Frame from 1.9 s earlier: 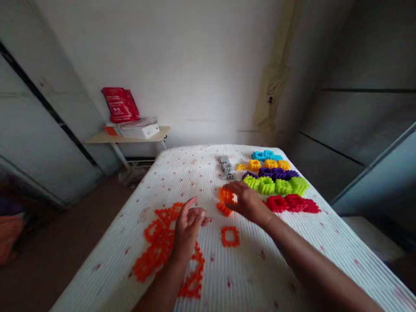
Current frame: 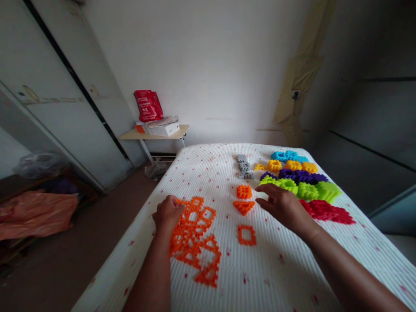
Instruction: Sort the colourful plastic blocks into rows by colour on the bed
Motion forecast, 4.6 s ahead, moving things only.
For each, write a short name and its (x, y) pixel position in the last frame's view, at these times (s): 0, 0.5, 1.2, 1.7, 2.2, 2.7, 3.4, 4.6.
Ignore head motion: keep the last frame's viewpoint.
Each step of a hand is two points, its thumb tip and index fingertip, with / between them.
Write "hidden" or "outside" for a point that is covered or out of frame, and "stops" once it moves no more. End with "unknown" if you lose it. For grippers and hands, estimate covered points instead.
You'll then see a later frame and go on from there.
orange triangle block: (180, 208) (203, 201) (243, 211) (246, 219) (246, 220) (246, 205) (245, 204) (243, 206)
left hand: (183, 205)/(177, 203) (197, 201)/(192, 199) (234, 213)/(229, 215) (236, 218)/(234, 216) (235, 218)/(232, 215) (236, 204)/(237, 199) (234, 201)/(235, 198) (232, 208)/(235, 198)
right hand: (259, 199)/(254, 192) (260, 202)/(256, 199) (255, 220)/(252, 216) (259, 218)/(259, 217) (258, 219)/(257, 218) (258, 204)/(254, 202) (256, 203)/(251, 202) (257, 209)/(249, 199)

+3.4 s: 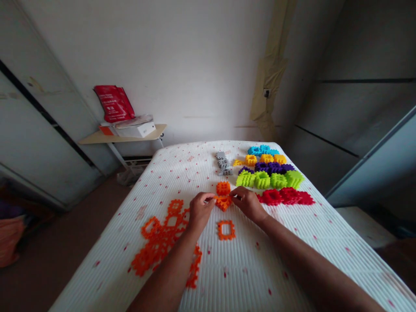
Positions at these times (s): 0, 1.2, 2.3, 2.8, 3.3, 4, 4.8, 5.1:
small orange square block: (176, 205) (176, 205) (176, 205) (176, 200) (205, 200) (223, 183) (222, 187) (222, 187)
left hand: (213, 200)/(215, 196) (212, 206)/(215, 196) (179, 203)/(176, 201) (174, 199)/(174, 193) (200, 200)/(194, 187) (186, 194)/(183, 188) (186, 216)/(188, 209) (188, 212)/(190, 213)
right hand: (234, 198)/(230, 198) (235, 204)/(228, 196) (240, 199)/(233, 192) (240, 198)/(234, 194) (210, 208)/(200, 197) (227, 190)/(222, 179) (227, 184)/(221, 174) (230, 200)/(224, 196)

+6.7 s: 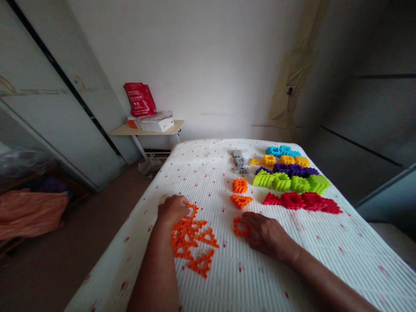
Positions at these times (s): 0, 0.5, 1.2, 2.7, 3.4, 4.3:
orange square frame block: (190, 211) (209, 205) (233, 217) (242, 226) stops
orange square frame block: (172, 215) (172, 215) (172, 215) (172, 215) (164, 218) (223, 213)
left hand: (187, 210)/(188, 205) (208, 201)/(204, 201) (235, 214)/(236, 208) (207, 191)/(207, 187) (166, 216)/(164, 218) (216, 212)/(217, 203)
right hand: (253, 236)/(240, 223) (258, 216)/(253, 213) (243, 228)/(239, 208) (246, 235)/(240, 225) (251, 224)/(245, 222) (258, 215)/(254, 212)

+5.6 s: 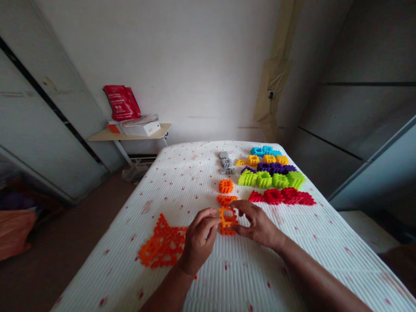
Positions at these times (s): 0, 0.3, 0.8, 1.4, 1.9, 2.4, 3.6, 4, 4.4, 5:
orange square frame block: (228, 215) (257, 189) (243, 230) (228, 226) stops
orange triangle block: (162, 224) (162, 224) (162, 224) (162, 224) (161, 226) (160, 227) (172, 213) (205, 202) (224, 200) (226, 200)
left hand: (211, 224)/(219, 222) (201, 218)/(208, 219) (188, 218)/(195, 216) (207, 223)/(210, 224) (178, 214)/(179, 211) (153, 222)/(153, 220) (168, 213)/(167, 205) (204, 204)/(199, 204) (222, 202)/(219, 199) (218, 199)/(217, 197)
right hand: (235, 226)/(230, 206) (258, 197)/(260, 185) (251, 240)/(243, 223) (235, 236)/(229, 224) (235, 233)/(227, 220) (234, 235)/(228, 219) (242, 223)/(236, 216) (234, 208)/(231, 206) (233, 201)/(233, 199) (238, 202)/(234, 198)

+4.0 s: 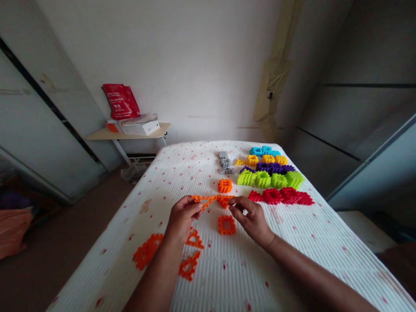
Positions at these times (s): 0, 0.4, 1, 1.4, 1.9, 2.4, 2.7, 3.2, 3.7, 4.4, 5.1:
orange triangle block: (204, 201) (223, 199) (225, 199) (225, 200) (226, 210) (230, 204) (230, 199) (227, 199) stops
left hand: (203, 204)/(198, 204) (220, 202)/(218, 199) (217, 199)/(216, 196) (215, 197)/(213, 194) (227, 201)/(225, 193) (220, 192)/(218, 187) (220, 198)/(220, 197) (218, 204)/(217, 188) (226, 211)/(220, 189) (225, 207)/(222, 189) (224, 208)/(223, 190)
right hand: (232, 208)/(229, 205) (232, 200)/(231, 199) (237, 201)/(233, 198) (233, 203)/(232, 201) (234, 213)/(231, 207) (236, 210)/(239, 200) (239, 197)/(245, 193) (235, 199)/(239, 195) (233, 201)/(236, 194) stops

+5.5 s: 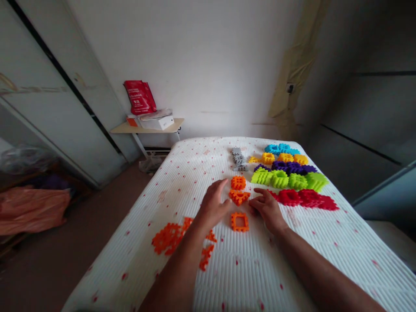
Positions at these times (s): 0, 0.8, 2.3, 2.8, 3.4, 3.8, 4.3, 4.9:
orange triangle block: (187, 225) (190, 221) (238, 197) (243, 201) (241, 194) stops
left hand: (227, 200)/(229, 180) (187, 223)/(191, 223) (230, 204)/(230, 208) (237, 203)/(236, 204) (232, 191)/(230, 183) (235, 205)/(227, 183) (238, 206)/(231, 185) (196, 217)/(198, 205)
right hand: (249, 200)/(253, 191) (256, 197)/(258, 189) (245, 211)/(242, 212) (254, 203)/(250, 202) (254, 192)/(250, 191) (252, 195)/(249, 195) (251, 195)/(248, 191) (258, 197)/(254, 194)

